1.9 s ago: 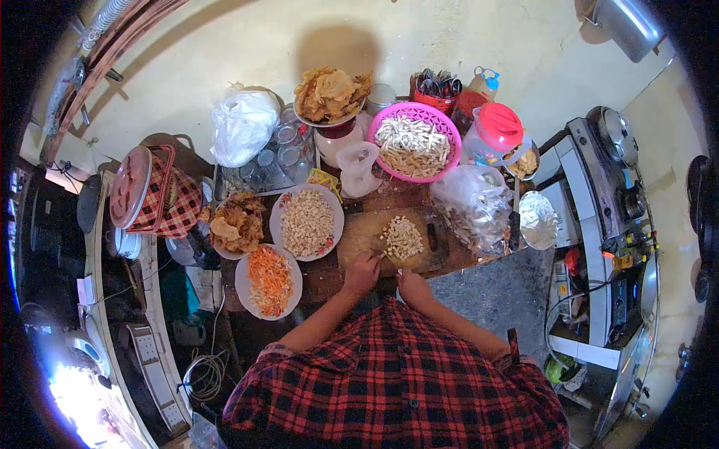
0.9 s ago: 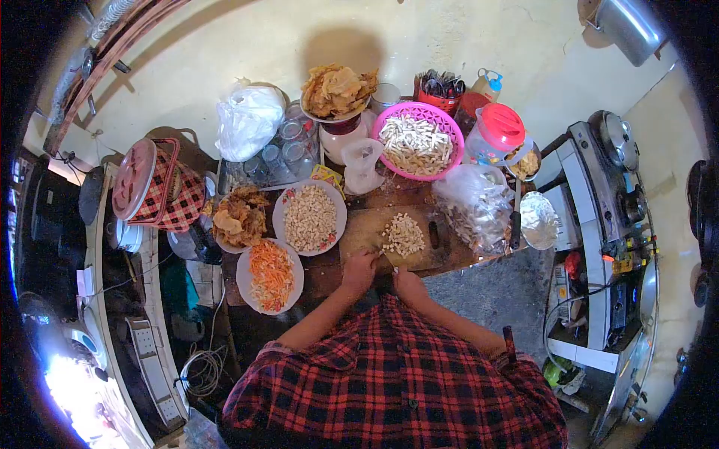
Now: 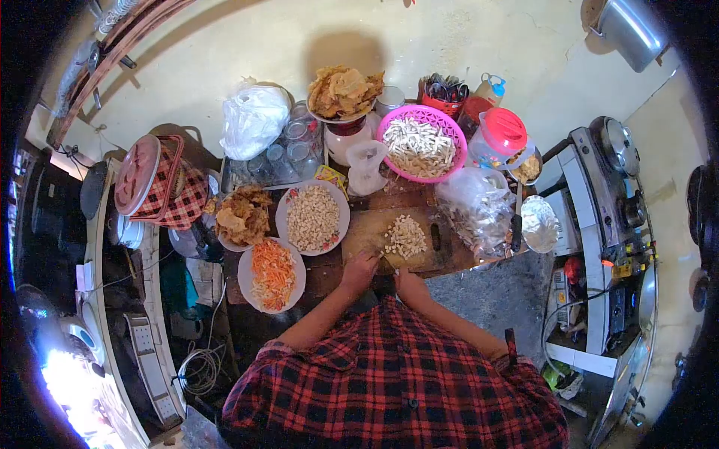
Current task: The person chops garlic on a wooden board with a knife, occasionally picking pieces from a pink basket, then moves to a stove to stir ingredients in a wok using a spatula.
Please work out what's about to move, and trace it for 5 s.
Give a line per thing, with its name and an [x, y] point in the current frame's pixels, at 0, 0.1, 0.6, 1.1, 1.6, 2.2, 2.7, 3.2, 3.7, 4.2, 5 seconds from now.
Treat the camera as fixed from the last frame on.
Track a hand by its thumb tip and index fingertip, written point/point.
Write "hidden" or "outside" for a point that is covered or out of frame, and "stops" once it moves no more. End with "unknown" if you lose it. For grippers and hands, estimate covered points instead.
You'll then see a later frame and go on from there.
small kitchen knife: [390, 264] [391, 263] [390, 264] [389, 267] [387, 269] [411, 254] [419, 261] [415, 264] [403, 253] [402, 260] [398, 260]
left hand: [375, 266]/[377, 259] [376, 267]/[377, 259] [373, 266]/[375, 260] [371, 267]/[374, 260] [371, 264]/[373, 259] [386, 256]/[387, 251] [423, 170]/[427, 161] [426, 163]/[426, 161] [381, 246]/[379, 240] [380, 261]/[380, 255] [378, 262]/[377, 257]
right hand: [395, 276]/[403, 274] [396, 276]/[404, 275] [397, 277]/[405, 275] [396, 278]/[405, 276] [395, 279]/[403, 277] [420, 269]/[425, 270] [426, 274]/[430, 275] [422, 276]/[426, 277] [411, 268]/[416, 271] [407, 271]/[415, 273] [403, 272]/[411, 271]

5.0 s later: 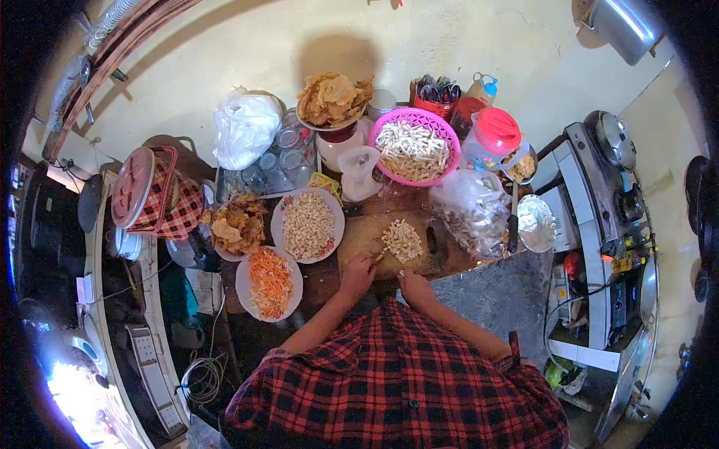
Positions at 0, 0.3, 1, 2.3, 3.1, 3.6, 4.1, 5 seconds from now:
small kitchen knife: [394, 265] [393, 266] [388, 268] [383, 271] [413, 252] [434, 244] [424, 244] [397, 262]
left hand: [374, 268]/[373, 262] [374, 268]/[372, 264] [373, 265]/[369, 264] [369, 268]/[368, 265] [387, 254]/[383, 251] [400, 171]/[397, 166] [404, 165]/[401, 161] [376, 258]/[371, 255]
right hand: [399, 277]/[408, 276] [397, 278]/[406, 276] [393, 279]/[401, 278] [390, 282]/[399, 279] [422, 270]/[426, 272] [434, 258]/[436, 263] [429, 260]/[432, 266] [405, 273]/[412, 275]

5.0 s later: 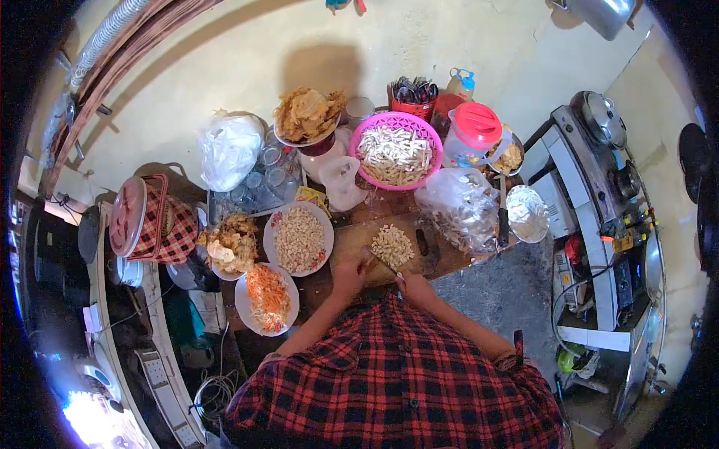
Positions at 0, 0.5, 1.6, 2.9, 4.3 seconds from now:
small kitchen knife: [389, 267] [388, 268] [380, 272] stops
right hand: [397, 278]/[405, 278] [392, 280]/[399, 278] [386, 285]/[395, 280] stops

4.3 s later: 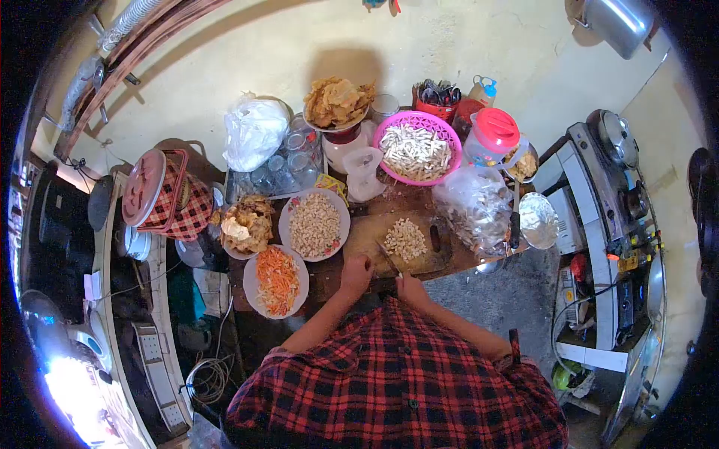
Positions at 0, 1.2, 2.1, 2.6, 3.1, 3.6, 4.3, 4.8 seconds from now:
small kitchen knife: [391, 263] [428, 257] [401, 261] [403, 265] [397, 263] [395, 264] [391, 266] [386, 265]
left hand: [372, 265]/[367, 263] [437, 167]/[435, 161] [371, 255]/[367, 251] [381, 259]/[380, 257] [381, 260]/[380, 256] [381, 261]/[378, 258] [375, 267]/[376, 261] [374, 266]/[373, 265]
right hand: [397, 278]/[404, 277] [436, 270]/[440, 278] [410, 274]/[416, 274] [407, 277]/[415, 277] [401, 273]/[409, 273] [399, 276]/[408, 275] [395, 277]/[404, 277] [391, 276]/[400, 274]

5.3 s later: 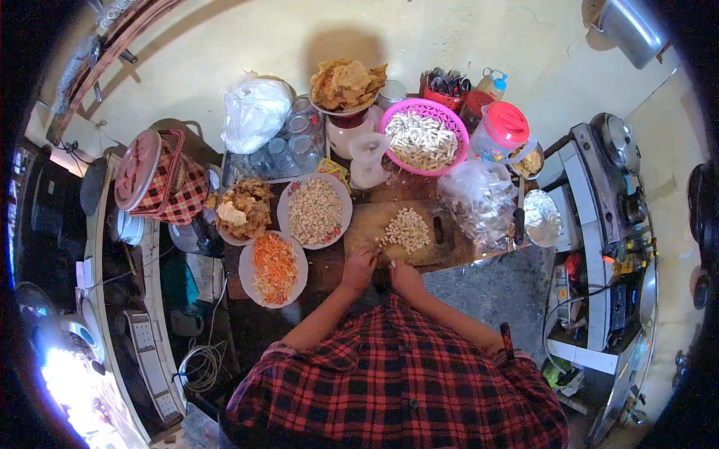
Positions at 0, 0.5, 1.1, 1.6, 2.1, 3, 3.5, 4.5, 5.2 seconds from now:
small kitchen knife: [385, 256] [385, 255] [384, 258] [381, 258] [379, 258] [445, 233] [443, 242] [400, 249] [397, 254]
left hand: [375, 259]/[374, 256] [375, 258]/[373, 256] [376, 257]/[373, 254] [375, 257]/[371, 255] [376, 257]/[372, 256] [428, 180]/[427, 174] [449, 146]/[449, 141] [379, 246]/[376, 240] [378, 248]/[375, 244]
right hand: [391, 267]/[399, 267] [389, 267]/[397, 266] [387, 267]/[396, 267] [386, 268]/[394, 267] [385, 267]/[392, 266] [444, 250]/[445, 258] [444, 258]/[444, 266] [409, 264]/[414, 268] [405, 268]/[412, 268]

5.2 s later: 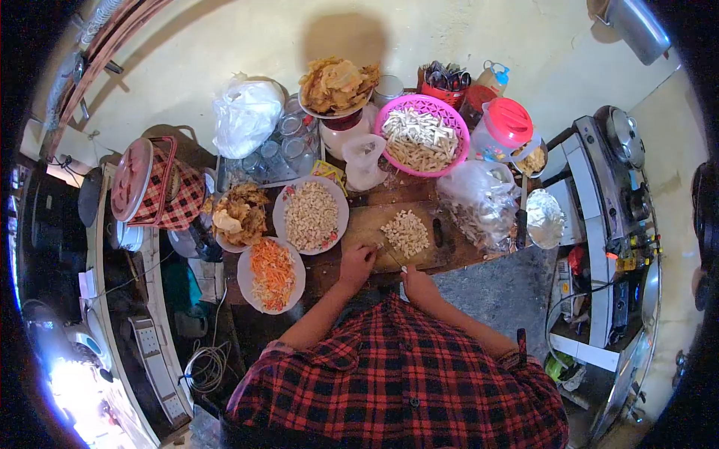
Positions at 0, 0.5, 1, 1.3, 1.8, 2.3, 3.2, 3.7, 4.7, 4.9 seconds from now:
small kitchen knife: [395, 259] [394, 262] [391, 262] [389, 260] [387, 261] [385, 265] [391, 258] [426, 241] [406, 245] [392, 250]
pale food strip: hidden hidden hidden hidden hidden hidden hidden hidden [413, 178] [375, 221]
left hand: [375, 254]/[372, 250] [374, 253]/[372, 250] [371, 256]/[369, 252] [372, 257]/[369, 256] [370, 259]/[366, 258] [369, 259]/[366, 256] [369, 259]/[365, 258] [397, 228]/[394, 226] [406, 181]/[403, 178] [370, 224]/[366, 222]
right hand: [403, 274]/[411, 272] [400, 275]/[406, 272] [397, 275]/[406, 273] [393, 272]/[402, 271] [392, 272]/[401, 271] [392, 276]/[401, 274] [395, 271]/[403, 272] [434, 261]/[436, 265] [417, 260]/[422, 264] [401, 264]/[407, 265]

